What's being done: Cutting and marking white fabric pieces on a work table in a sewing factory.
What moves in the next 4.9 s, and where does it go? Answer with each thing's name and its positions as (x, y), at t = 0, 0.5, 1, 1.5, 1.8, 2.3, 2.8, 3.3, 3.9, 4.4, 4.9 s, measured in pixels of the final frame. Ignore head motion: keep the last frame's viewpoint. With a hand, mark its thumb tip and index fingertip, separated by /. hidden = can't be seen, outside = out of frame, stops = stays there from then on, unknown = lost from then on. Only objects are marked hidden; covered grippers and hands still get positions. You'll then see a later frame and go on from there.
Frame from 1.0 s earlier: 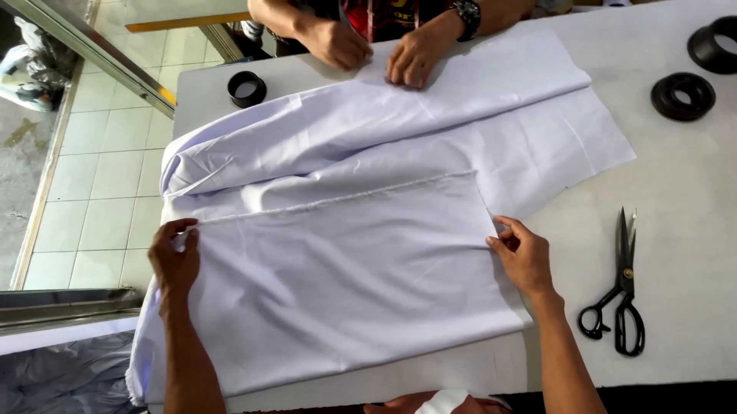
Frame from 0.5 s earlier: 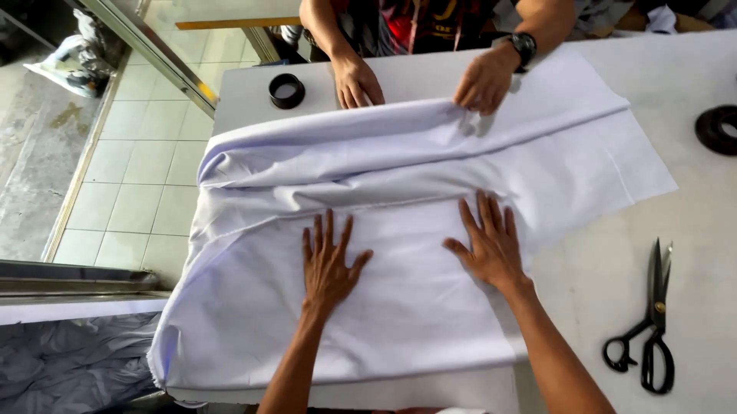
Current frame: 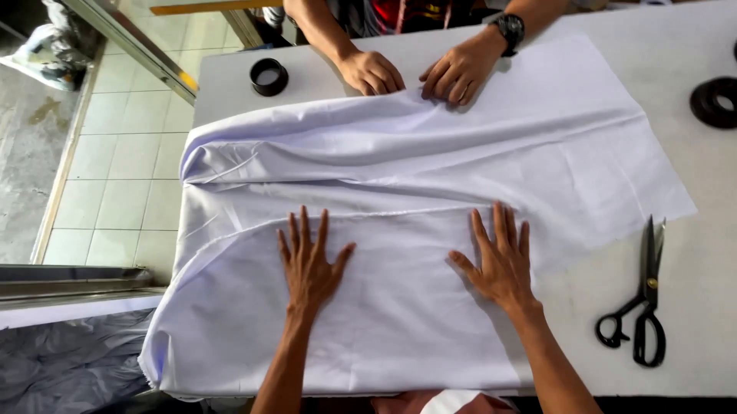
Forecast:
large white fabric piece: (397, 219) (395, 213) (392, 221) (391, 217) (397, 216) (402, 196) (401, 205) (406, 181) stops
left hand: (353, 247)/(326, 211) (297, 226)/(263, 199) (261, 255)/(228, 238) (254, 135)/(239, 130) (292, 109)/(270, 99) (271, 193)/(244, 169) (290, 246)/(259, 217) (284, 321)/(252, 295) outside outside outside
right hand: (450, 252)/(474, 211) (456, 237)/(477, 196) (451, 249)/(477, 209) (472, 118)/(487, 94) (507, 113)/(526, 92) (533, 185)/(552, 152) (478, 276)/(495, 235) (528, 373)/(545, 329) outside/(598, 386) outside/(675, 412) outside

